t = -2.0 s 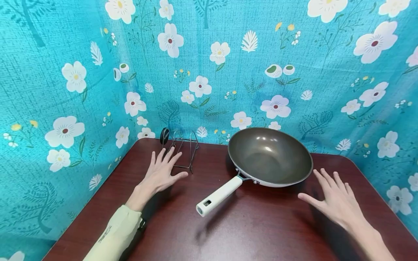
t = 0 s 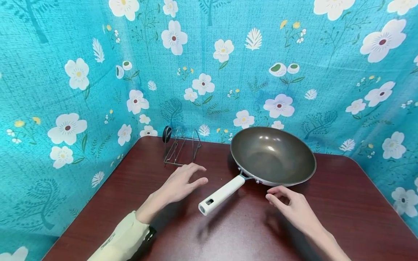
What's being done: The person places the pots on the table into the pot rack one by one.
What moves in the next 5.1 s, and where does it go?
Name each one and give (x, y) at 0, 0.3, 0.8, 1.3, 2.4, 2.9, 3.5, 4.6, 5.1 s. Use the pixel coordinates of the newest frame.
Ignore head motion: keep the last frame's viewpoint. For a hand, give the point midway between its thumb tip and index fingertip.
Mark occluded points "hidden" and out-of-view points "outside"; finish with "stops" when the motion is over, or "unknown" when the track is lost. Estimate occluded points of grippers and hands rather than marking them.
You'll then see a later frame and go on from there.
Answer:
left hand: (210, 176) (213, 178) (215, 182) (221, 186) (228, 200) (231, 208) (232, 214) (240, 217) (244, 214)
right hand: (270, 195) (261, 196) (252, 194) (246, 191) (243, 188) (240, 188) (237, 190) stops

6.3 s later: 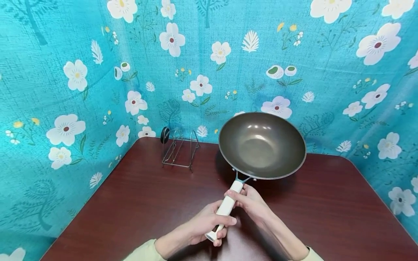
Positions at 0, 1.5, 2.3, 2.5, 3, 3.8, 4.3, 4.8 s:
white wok with dark interior and cream handle: (261, 148) (247, 135) (239, 127) (237, 127) (238, 118) (236, 108) (234, 104) (227, 104)
left hand: (239, 215) (234, 213) (231, 209) (229, 211) (225, 204) (218, 195) (214, 194) (212, 193)
right hand: (232, 191) (224, 186) (220, 186) (219, 187) (216, 184) (211, 176) (209, 176) (203, 175)

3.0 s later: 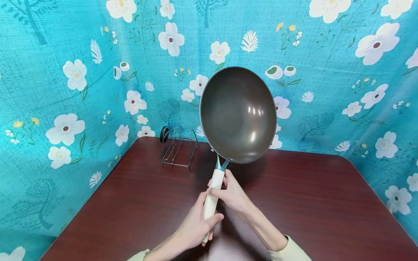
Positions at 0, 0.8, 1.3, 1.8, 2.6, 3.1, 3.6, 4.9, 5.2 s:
white wok with dark interior and cream handle: (237, 118) (235, 108) (233, 103) (226, 104) (200, 97) (185, 91) (178, 92) (177, 114) (178, 115)
left hand: (224, 203) (216, 194) (213, 193) (211, 192) (201, 192) (186, 189) (179, 187) (177, 197) (179, 197)
right hand: (215, 184) (210, 175) (208, 176) (202, 175) (190, 175) (177, 174) (170, 171) (169, 182) (171, 183)

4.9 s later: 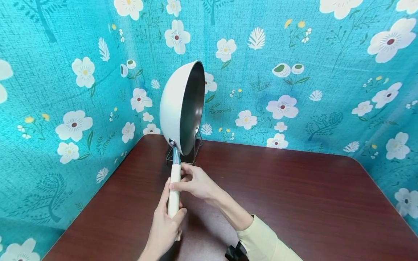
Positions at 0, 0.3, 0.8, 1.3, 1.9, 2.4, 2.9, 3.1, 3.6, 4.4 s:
white wok with dark interior and cream handle: (182, 112) (184, 113) (189, 119) (193, 124) (199, 128) stops
left hand: (182, 194) (184, 195) (187, 195) (190, 197) (194, 196) (196, 195) (197, 197) (196, 198) (194, 199) (191, 193)
right hand: (174, 180) (176, 180) (179, 182) (182, 184) (186, 184) (188, 185) (189, 186) (188, 187) (190, 188) (201, 195)

